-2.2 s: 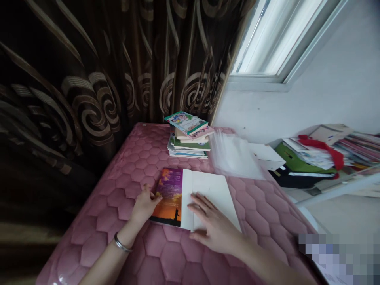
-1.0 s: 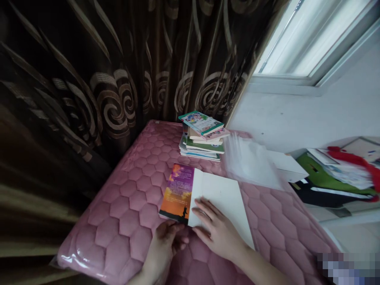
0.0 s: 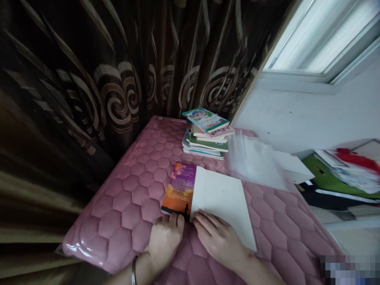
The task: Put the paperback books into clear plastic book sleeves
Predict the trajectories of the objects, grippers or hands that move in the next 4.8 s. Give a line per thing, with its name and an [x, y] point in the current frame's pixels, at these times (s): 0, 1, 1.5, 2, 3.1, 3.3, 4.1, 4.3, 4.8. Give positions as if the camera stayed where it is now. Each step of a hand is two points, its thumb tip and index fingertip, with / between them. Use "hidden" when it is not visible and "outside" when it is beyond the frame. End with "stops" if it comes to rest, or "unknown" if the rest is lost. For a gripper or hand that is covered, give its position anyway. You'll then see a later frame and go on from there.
left hand: [173, 223]/[177, 223] [188, 229]/[186, 230] [189, 229]/[188, 228] [191, 230]/[189, 229] [170, 210]/[169, 198] [166, 228]/[166, 214] [178, 183]/[177, 171] [179, 183]/[178, 171] [163, 205]/[169, 184]
right hand: [202, 227]/[193, 222] [205, 233]/[195, 224] [201, 229]/[192, 216] [197, 229]/[190, 218] [173, 172]/[172, 164] [173, 173]/[172, 164] [180, 178]/[177, 165] [191, 177]/[187, 169] [178, 183]/[181, 170]

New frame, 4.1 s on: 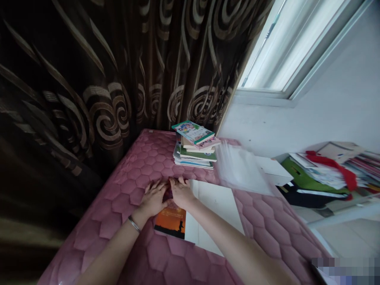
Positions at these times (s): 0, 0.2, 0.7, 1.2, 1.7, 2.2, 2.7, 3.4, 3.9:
orange and purple paperback book: [194, 212] [193, 213] [196, 213] [197, 212] [196, 212] [195, 212] [197, 212] [202, 209] [201, 208]
clear plastic book sleeve: [171, 211] [171, 208] [172, 211] [173, 207] [174, 206] [173, 209] [174, 205] [179, 200] [176, 200]
left hand: [171, 199]/[169, 185] [173, 199]/[171, 185] [157, 226]/[163, 200] [157, 229]/[162, 201] [153, 226]/[162, 215] [164, 237]/[163, 222] [172, 219]/[157, 207] [166, 197]/[164, 201] [164, 182]/[180, 188]
right hand: [173, 192]/[170, 179] [184, 191]/[179, 182] [171, 199]/[174, 184] [162, 236]/[162, 196] [167, 224]/[161, 207] [170, 184]/[167, 179] [217, 190]/[218, 184] [236, 203]/[230, 201] [229, 199]/[230, 187]

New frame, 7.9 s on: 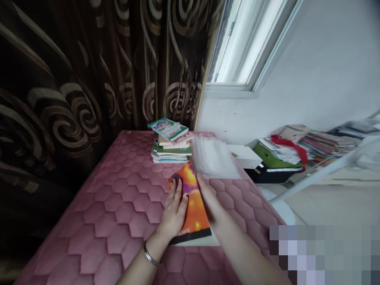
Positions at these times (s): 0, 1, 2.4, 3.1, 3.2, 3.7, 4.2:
orange and purple paperback book: [189, 206] [193, 208] [171, 201] stops
clear plastic book sleeve: [188, 203] [193, 206] [173, 200] [173, 199] stops
left hand: [185, 196]/[179, 180] [201, 212]/[194, 191] [192, 247]/[198, 218] [191, 259]/[200, 226] [191, 260]/[200, 226] [186, 226]/[186, 206] [179, 184]/[175, 171]

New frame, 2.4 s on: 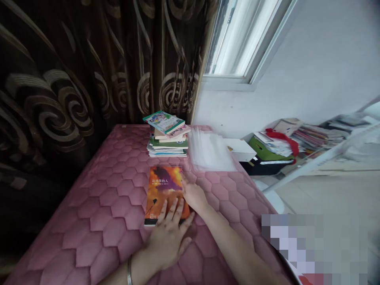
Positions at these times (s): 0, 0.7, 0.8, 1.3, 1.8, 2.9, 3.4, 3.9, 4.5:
left hand: [188, 236]/[193, 209] [186, 248]/[196, 216] [186, 248]/[196, 216] [181, 217]/[182, 198] [175, 177]/[171, 165] [167, 201]/[164, 183] [160, 221]/[158, 192] [153, 221]/[158, 194] [150, 224]/[158, 195]
right hand: [183, 183]/[181, 172] [179, 175]/[176, 167] [178, 169]/[176, 166] [177, 165]/[178, 169] [178, 165]/[178, 167] [183, 198]/[185, 183] [162, 222]/[171, 192] [189, 221]/[182, 206] [182, 187]/[186, 187]

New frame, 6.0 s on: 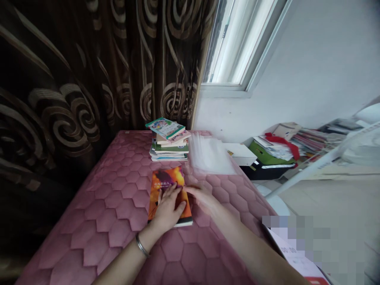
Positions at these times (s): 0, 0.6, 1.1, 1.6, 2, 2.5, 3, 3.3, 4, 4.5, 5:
orange and purple paperback book: [170, 196] [176, 199] [174, 201] [173, 201] [173, 202] [170, 202] [186, 211] [178, 203] stops
clear plastic book sleeve: [173, 194] [176, 196] [172, 199] [172, 199] [171, 199] [168, 200] [183, 212] [176, 203] [175, 201] [172, 201] [172, 171]
left hand: [184, 203]/[181, 188] [165, 192]/[161, 181] [158, 195]/[161, 192] [158, 198]/[162, 196] [155, 198]/[156, 201] [155, 197]/[154, 184] [165, 194]/[160, 196] [150, 202]/[149, 197] [146, 206]/[157, 200] [152, 185]/[157, 188] [147, 185]/[145, 177]
right hand: [182, 188]/[180, 187] [165, 200]/[158, 192] [183, 196]/[176, 192] [188, 201]/[184, 191] [188, 202]/[185, 191] [179, 201]/[179, 193] [191, 197]/[183, 189] [177, 191]/[169, 184] [201, 220]/[196, 210] [201, 217]/[197, 218] [194, 156]/[192, 158]

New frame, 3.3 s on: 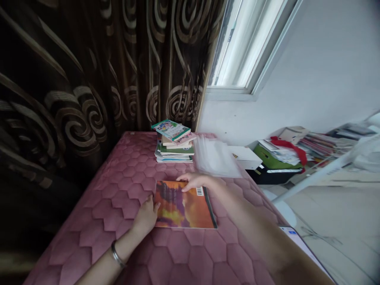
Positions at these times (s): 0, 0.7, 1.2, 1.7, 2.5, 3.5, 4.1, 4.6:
clear plastic book sleeve: [183, 204] [183, 203] [180, 202] [178, 172] [176, 172] stops
left hand: [156, 203]/[155, 198] [153, 207]/[163, 201] [159, 186]/[163, 189] [153, 185]/[151, 177] [155, 189]/[158, 184] [156, 190]/[159, 184] [155, 193]/[160, 188] [161, 187]/[161, 190]
right hand: [183, 193]/[175, 185] [209, 223]/[203, 212] [208, 219]/[204, 220] [200, 158]/[199, 160] [192, 157]/[190, 156] [185, 224]/[179, 214] [188, 196]/[187, 198] [185, 192]/[173, 183]

